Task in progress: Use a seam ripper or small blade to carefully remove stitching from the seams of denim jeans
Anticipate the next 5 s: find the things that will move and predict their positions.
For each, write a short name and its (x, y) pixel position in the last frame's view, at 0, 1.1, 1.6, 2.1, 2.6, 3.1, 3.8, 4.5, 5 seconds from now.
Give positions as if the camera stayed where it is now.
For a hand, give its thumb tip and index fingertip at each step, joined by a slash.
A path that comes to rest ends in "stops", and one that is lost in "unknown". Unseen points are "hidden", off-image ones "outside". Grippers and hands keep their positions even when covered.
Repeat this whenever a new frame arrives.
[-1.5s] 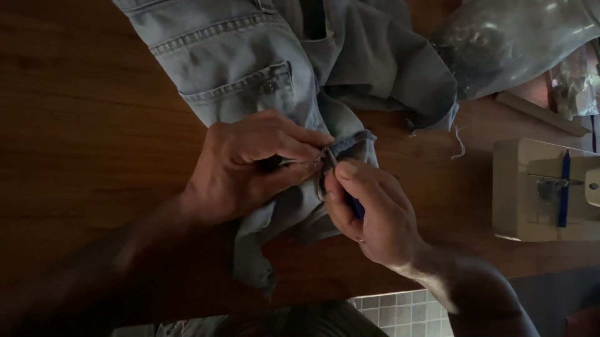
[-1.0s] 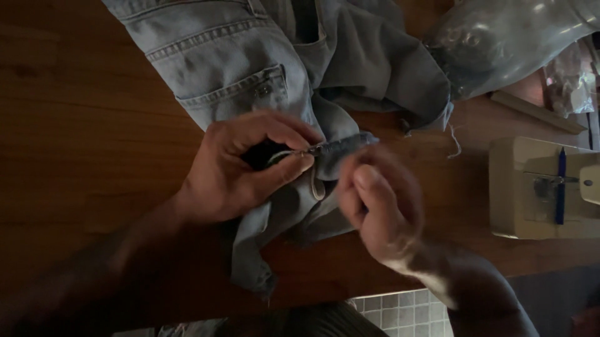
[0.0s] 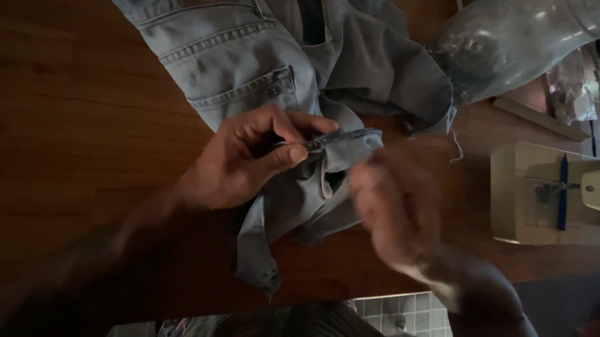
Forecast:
light blue denim jeans: (311, 88) (309, 86) (311, 87) (310, 89) (312, 89) (312, 88) (309, 84) (304, 79) (300, 79)
blue-handled thread snips: hidden (335, 175) (341, 181) (341, 184) (343, 189) (387, 173) (389, 171) (398, 158) (339, 185)
left hand: (302, 150)/(300, 152) (312, 161)/(314, 153) (305, 158)/(312, 154) (311, 162)/(312, 155) (312, 162)/(315, 159) (308, 160)/(309, 153) (310, 167)/(289, 168) (306, 143)/(292, 145) (322, 161)/(303, 155)
right hand: (372, 173)/(362, 210) (334, 167)/(342, 213) (332, 194)/(333, 177) (342, 171)/(340, 209) (341, 171)/(338, 210) (354, 177)/(358, 173) (354, 150)/(363, 148) (369, 157)/(357, 139) (341, 174)/(322, 203)

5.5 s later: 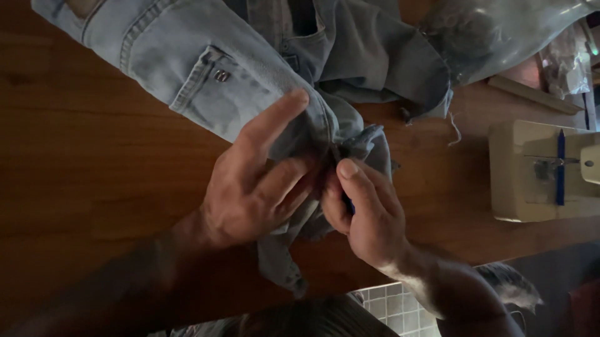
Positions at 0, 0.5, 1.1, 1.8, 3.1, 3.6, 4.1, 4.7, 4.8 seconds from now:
light blue denim jeans: (296, 75) (295, 77) (296, 79) (295, 81) (311, 71) stops
left hand: (321, 161)/(300, 159) (315, 159)/(304, 156) (320, 155)/(303, 159) (325, 163)/(309, 158) (326, 168)/(332, 158) stops
right hand: (336, 171)/(349, 215) (350, 172)/(336, 209) (344, 171)/(341, 215) (345, 164)/(336, 210) (345, 168)/(339, 204) (348, 168)/(338, 206) stops

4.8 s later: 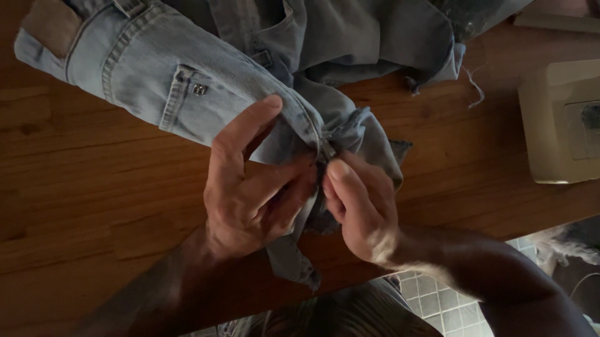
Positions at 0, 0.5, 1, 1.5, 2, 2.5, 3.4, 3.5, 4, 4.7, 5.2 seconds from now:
light blue denim jeans: (274, 67) (278, 70) (267, 85) (268, 74) (279, 83) (297, 79) (291, 73) stops
blue-handled thread snips: (332, 163) (367, 157) (365, 161) (371, 117) (411, 136) (414, 176) (355, 168) (356, 168) (356, 171) (354, 173) (354, 176)
left hand: (311, 167)/(312, 154) (300, 162)/(292, 156) (303, 171)/(284, 177) (299, 167)/(285, 170) (324, 173)/(306, 172) (331, 148)/(313, 155) (331, 163)/(323, 165) (329, 161)/(326, 162) stops
right hand: (336, 165)/(335, 203) (344, 148)/(341, 141) (342, 146)/(343, 141) (346, 104)/(346, 100) (401, 114)/(386, 99) (389, 154)/(373, 151) (353, 162)/(358, 192) (354, 158)/(359, 189) (355, 156)/(358, 190) (352, 163)/(355, 198) (355, 168)/(355, 200)

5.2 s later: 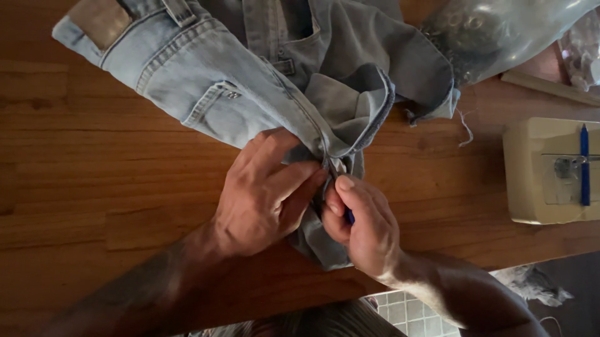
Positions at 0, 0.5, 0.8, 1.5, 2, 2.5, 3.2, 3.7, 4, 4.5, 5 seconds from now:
blue-handled thread snips: (341, 191) (400, 166) (378, 164) (389, 187) (339, 173) stops
right hand: (343, 183)/(338, 216) (358, 160)/(368, 154) (348, 144)/(358, 138) (375, 196)/(387, 220) (335, 187)/(350, 212) (340, 179)/(349, 217) (342, 182)/(345, 216) (341, 174)/(341, 211) (341, 181)/(343, 217) (340, 176)/(341, 215) (339, 175)/(345, 216)

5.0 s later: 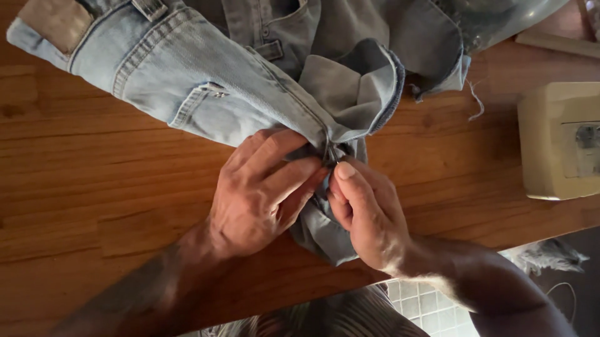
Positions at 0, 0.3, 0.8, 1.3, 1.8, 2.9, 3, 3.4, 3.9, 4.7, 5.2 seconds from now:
blue-handled thread snips: (337, 165) (336, 164) (337, 166) (336, 168) (335, 164) (337, 163) (337, 164) (372, 188) (388, 144) (348, 160) (341, 155)
left hand: (322, 172)/(323, 163) (322, 171)/(323, 164) (322, 170)/(321, 164) (321, 170)/(320, 166) (322, 171)/(324, 163) (322, 172)/(324, 163) (322, 172)/(322, 163) (317, 167)/(312, 162) (310, 172)/(304, 179) (312, 164)/(308, 162) (316, 167)/(313, 160)
right hand: (342, 167)/(351, 208) (341, 167)/(350, 212) (343, 169)/(346, 210) (342, 171)/(350, 215) (342, 168)/(348, 210) (344, 168)/(349, 214) (343, 169)/(352, 212) (333, 191)/(351, 180) (386, 108)/(370, 110) (348, 174)/(368, 199) (345, 162)/(362, 200)

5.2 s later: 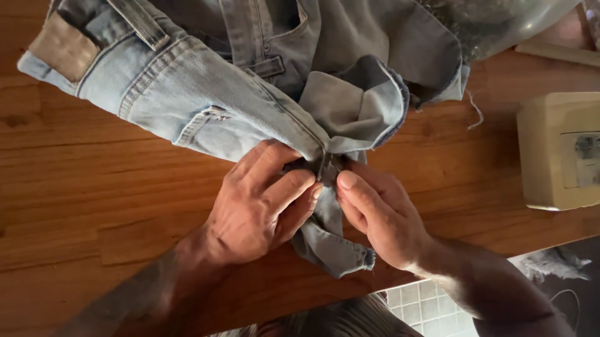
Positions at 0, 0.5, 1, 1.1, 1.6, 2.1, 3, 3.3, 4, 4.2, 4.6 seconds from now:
right hand: (345, 178)/(362, 214) (345, 175)/(351, 213) (348, 176)/(351, 213) (345, 175)/(350, 211) (342, 173)/(350, 212) (343, 175)/(347, 213) (355, 167)/(363, 212) (346, 178)/(366, 223) (344, 178)/(359, 222) (344, 182)/(361, 224) (342, 176)/(357, 216)

